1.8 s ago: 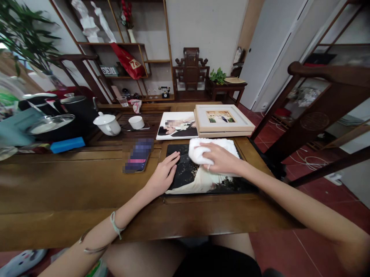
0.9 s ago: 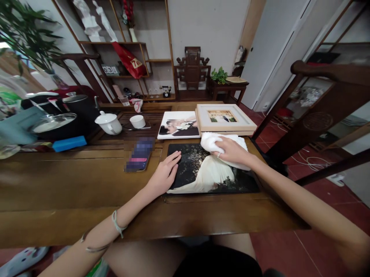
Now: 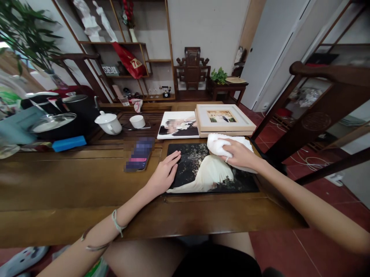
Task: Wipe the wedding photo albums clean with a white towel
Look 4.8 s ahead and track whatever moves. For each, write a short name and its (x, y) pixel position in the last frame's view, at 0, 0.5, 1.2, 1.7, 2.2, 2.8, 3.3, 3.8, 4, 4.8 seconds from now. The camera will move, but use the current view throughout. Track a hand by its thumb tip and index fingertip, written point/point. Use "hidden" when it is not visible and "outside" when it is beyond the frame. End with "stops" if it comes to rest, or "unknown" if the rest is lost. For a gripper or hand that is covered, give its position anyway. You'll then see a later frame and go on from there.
white towel: (230, 148) (219, 182) (227, 188) (227, 149) (223, 176) (226, 150) (230, 162) (224, 162) (216, 149) (211, 159)
right hand: (222, 157)/(222, 157) (216, 210)/(210, 206) (229, 215)/(225, 214) (223, 158)/(227, 158) (223, 200)/(218, 199) (221, 159)/(227, 160) (229, 182)/(233, 183) (223, 180)/(225, 180) (210, 159)/(214, 159) (205, 177)/(203, 174)

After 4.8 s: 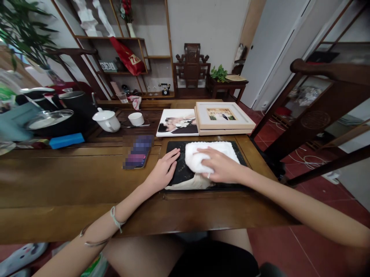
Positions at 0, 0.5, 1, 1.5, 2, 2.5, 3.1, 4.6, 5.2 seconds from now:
white towel: (210, 157) (208, 174) (204, 152) (202, 188) (206, 155) (190, 145) (234, 148) (226, 179) (220, 151)
right hand: (204, 174)/(202, 171) (202, 202)/(197, 196) (191, 167)/(189, 163) (185, 220)/(183, 206) (191, 153)/(195, 155) (174, 141)/(178, 141) (226, 144)/(228, 149) (232, 203)/(232, 204) (210, 167)/(211, 163)

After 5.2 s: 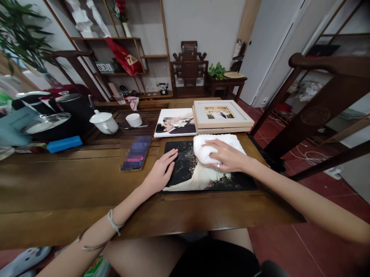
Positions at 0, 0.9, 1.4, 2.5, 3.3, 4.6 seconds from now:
white towel: (219, 150) (213, 152) (209, 158) (201, 170) (187, 147) (204, 178)
right hand: (208, 167)/(209, 163) (199, 170)/(201, 165) (194, 176)/(195, 171) (183, 194)/(183, 184) (169, 142)/(180, 149) (186, 202)/(186, 193)

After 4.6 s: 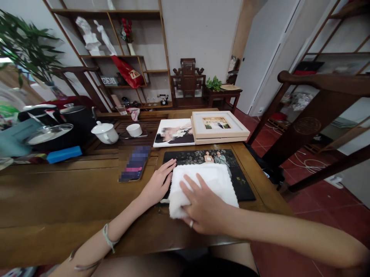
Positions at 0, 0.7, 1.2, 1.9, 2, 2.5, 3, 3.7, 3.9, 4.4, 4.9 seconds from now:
white towel: (202, 189) (201, 171) (207, 160) (206, 169) (212, 159) (202, 190) (224, 155) (226, 163) (225, 182) (218, 164) (211, 190)
right hand: (184, 214)/(184, 204) (184, 194)/(185, 186) (191, 172)/(193, 168) (192, 189)/(192, 182) (197, 170)/(199, 167) (190, 220)/(190, 212) (208, 162)/(211, 163) (213, 174)/(216, 176) (215, 203)/(219, 203) (209, 169)/(216, 173) (208, 212)/(211, 210)

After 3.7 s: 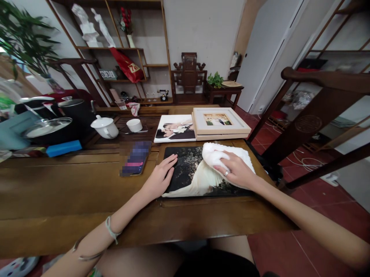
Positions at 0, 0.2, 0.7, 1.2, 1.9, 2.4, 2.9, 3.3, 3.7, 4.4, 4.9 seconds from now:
white towel: (227, 159) (226, 178) (219, 160) (213, 185) (209, 168) (206, 159) (199, 187) (200, 158) (184, 152) (205, 154) (202, 173)
right hand: (214, 169)/(217, 171) (216, 197)/(220, 198) (211, 164)/(216, 169) (209, 206)/(212, 204) (198, 193)/(194, 189) (190, 173)/(189, 168) (190, 216)/(183, 209) (186, 155)/(185, 156) (173, 149)/(172, 149) (196, 170)/(190, 168) (196, 195)/(188, 190)

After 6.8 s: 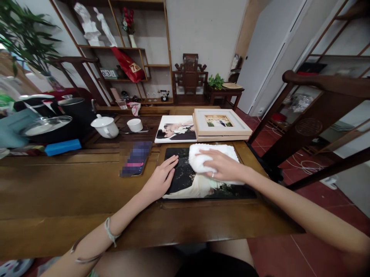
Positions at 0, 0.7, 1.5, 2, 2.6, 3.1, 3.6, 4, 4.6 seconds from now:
white towel: (214, 159) (214, 174) (220, 193) (228, 153) (231, 187) (224, 157) (213, 166) (204, 169) (201, 163)
right hand: (206, 174)/(202, 171) (213, 196)/(208, 193) (226, 220)/(220, 218) (221, 161)/(221, 161) (235, 213)/(232, 213) (215, 171)/(212, 169) (202, 181)/(198, 176) (190, 189)/(186, 182) (184, 158)/(186, 161)

